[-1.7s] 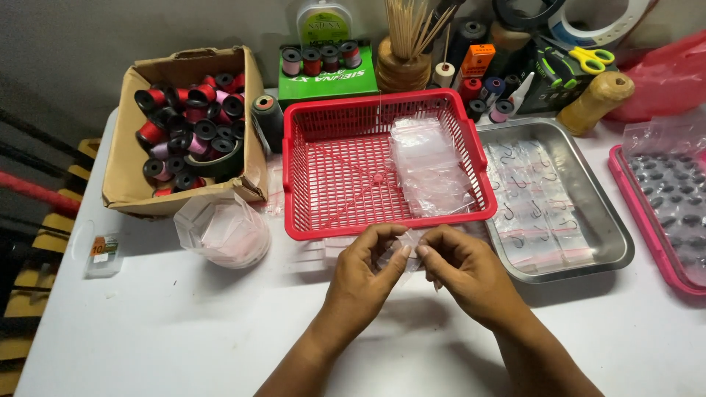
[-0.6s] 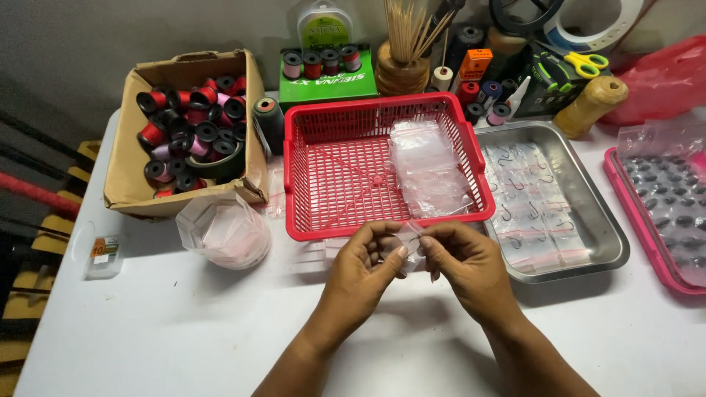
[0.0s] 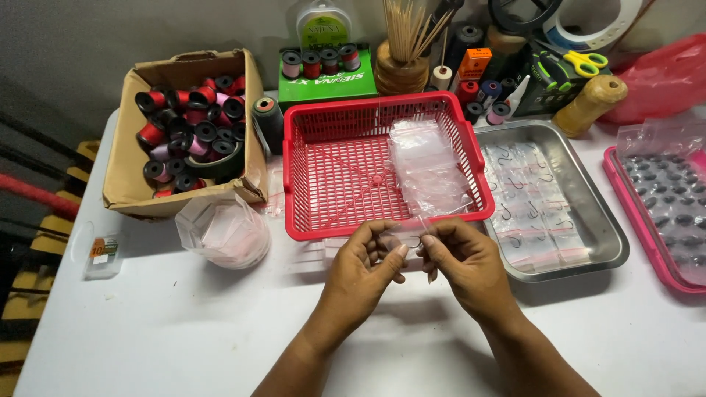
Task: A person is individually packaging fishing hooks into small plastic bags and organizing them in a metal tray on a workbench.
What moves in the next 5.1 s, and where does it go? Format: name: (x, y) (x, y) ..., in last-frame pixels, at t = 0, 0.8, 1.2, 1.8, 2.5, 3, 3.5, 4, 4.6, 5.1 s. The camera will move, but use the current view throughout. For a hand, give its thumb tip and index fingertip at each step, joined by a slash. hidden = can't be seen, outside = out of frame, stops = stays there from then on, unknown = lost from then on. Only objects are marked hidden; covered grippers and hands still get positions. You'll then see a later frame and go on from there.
left hand: (406, 250)/(401, 228) (400, 247)/(399, 247) (402, 247)/(399, 251) (401, 248)/(402, 252) (408, 251)/(408, 241) stops
right hand: (427, 240)/(424, 243) (426, 242)/(421, 242) (427, 241)/(422, 243) (426, 240)/(421, 241) (422, 247)/(420, 239) (419, 245)/(415, 240) (418, 243)/(414, 246) (415, 245)/(411, 239) (416, 244)/(415, 242) (412, 247)/(410, 247)

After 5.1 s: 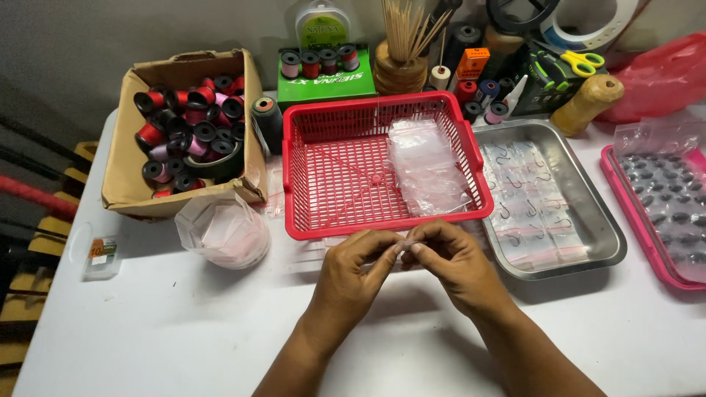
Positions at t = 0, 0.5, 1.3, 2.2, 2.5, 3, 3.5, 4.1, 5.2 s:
small clear zip bag with a fishing hook: (403, 244) (401, 245) (410, 238) (413, 251) (416, 253) (414, 252) (412, 255) (403, 286) (589, 212)
left hand: (401, 250)/(405, 241) (391, 243)/(397, 240) (407, 254)/(411, 224) (406, 251)/(408, 252) (410, 253)/(412, 254) (407, 252)/(406, 255) (399, 248)/(400, 251) (419, 265)/(426, 273) (455, 313)/(467, 320)
right hand: (412, 246)/(410, 246) (415, 243)/(413, 243) (411, 251)/(410, 225) (415, 251)/(422, 246) (419, 253)/(424, 247) (428, 249)/(434, 243) (434, 246)/(432, 243) (423, 275)/(419, 266) (609, 229)/(615, 227)

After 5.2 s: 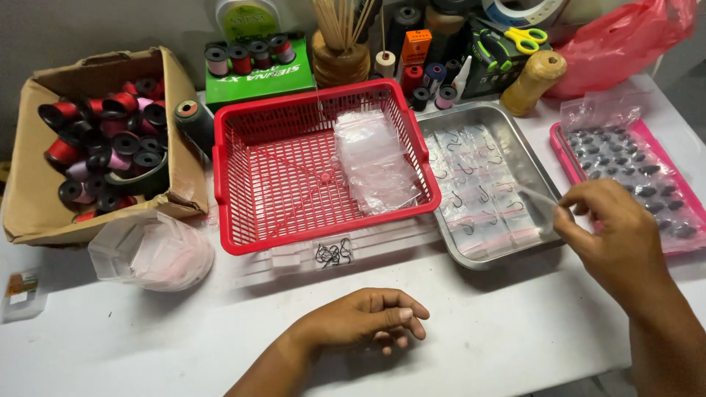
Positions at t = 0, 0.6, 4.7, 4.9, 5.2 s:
left hand: (411, 314)/(424, 320) (410, 318)/(425, 319) (418, 329)/(433, 321) stops
right hand: (558, 212)/(563, 210) (526, 207)/(534, 212) unknown

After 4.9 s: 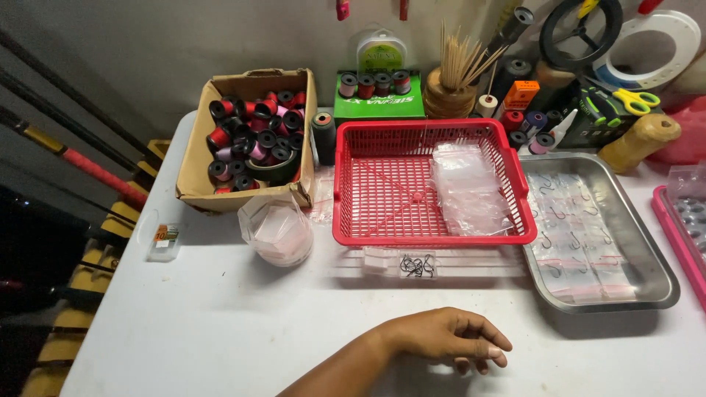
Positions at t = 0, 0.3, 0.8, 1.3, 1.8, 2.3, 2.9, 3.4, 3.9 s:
small clear zip bag: hidden hidden hidden hidden hidden (263, 208) (368, 224) (452, 257) (440, 262)
left hand: (496, 354)/(508, 351) (495, 355)/(507, 353) (380, 368)/(389, 373) (270, 227)/(276, 222) (264, 219)/(268, 227) (256, 209)/(260, 217) (343, 217)/(350, 214) (439, 246)/(447, 242) (428, 254)/(432, 253)
right hand: (642, 386)/(658, 396) (588, 342)/(605, 354) (448, 343)/(456, 336) (396, 370)/(417, 366) (396, 367)/(423, 369) (396, 373)/(422, 374) (403, 358)/(420, 362) (473, 251)/(467, 244) (458, 254)/(452, 250)

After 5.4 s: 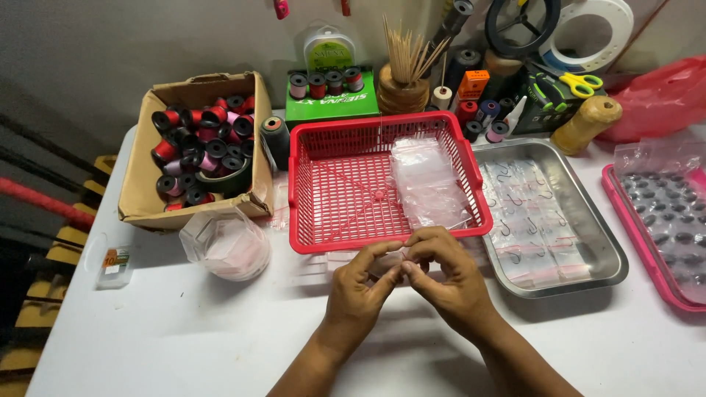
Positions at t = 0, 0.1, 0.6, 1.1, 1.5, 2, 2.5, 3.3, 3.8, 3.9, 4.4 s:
small clear zip bag: (392, 262) (391, 262) (393, 263) (391, 266) (393, 262) (398, 260) (407, 253) (352, 247) stops
left hand: (404, 270)/(402, 246) (404, 271)/(399, 243) (405, 271)/(393, 237) (381, 248)/(384, 257) (378, 246)/(380, 259) (376, 247)/(383, 246) (401, 274)/(402, 238) (375, 253)/(359, 230) stops
right hand: (405, 266)/(407, 262) (406, 266)/(408, 265) (409, 265)/(400, 261) (403, 271)/(393, 257) (398, 276)/(379, 266) (399, 274)/(384, 264) (409, 270)/(383, 254) (425, 251)/(414, 251) (393, 273)/(394, 271) stops

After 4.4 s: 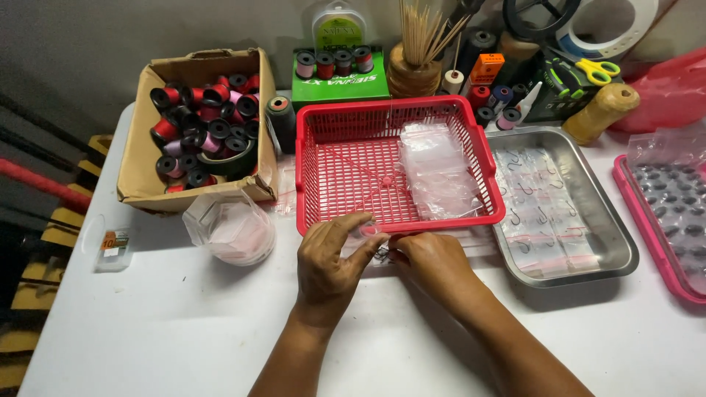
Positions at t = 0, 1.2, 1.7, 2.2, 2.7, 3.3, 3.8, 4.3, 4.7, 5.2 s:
small clear zip bag: (362, 233) (363, 233) (362, 232) (366, 235) (385, 247) (396, 250) (404, 254) (409, 255) (403, 250) (402, 250)
left hand: (385, 237)/(370, 218) (389, 239)/(370, 211) (388, 240)/(367, 210) (392, 244)/(372, 211) (406, 255)/(390, 224) (417, 261)/(405, 229) (423, 266)/(412, 235) (427, 270)/(413, 239) (422, 268)/(408, 234) (418, 263)/(404, 231)
right hand: (395, 259)/(401, 256) (406, 256)/(407, 250) (412, 252)/(404, 244) (407, 254)/(403, 245) (428, 243)/(426, 239) (430, 242)/(432, 245) (425, 250)/(427, 253) (418, 254)/(419, 261) (434, 241)/(416, 246) (415, 263)/(403, 259)

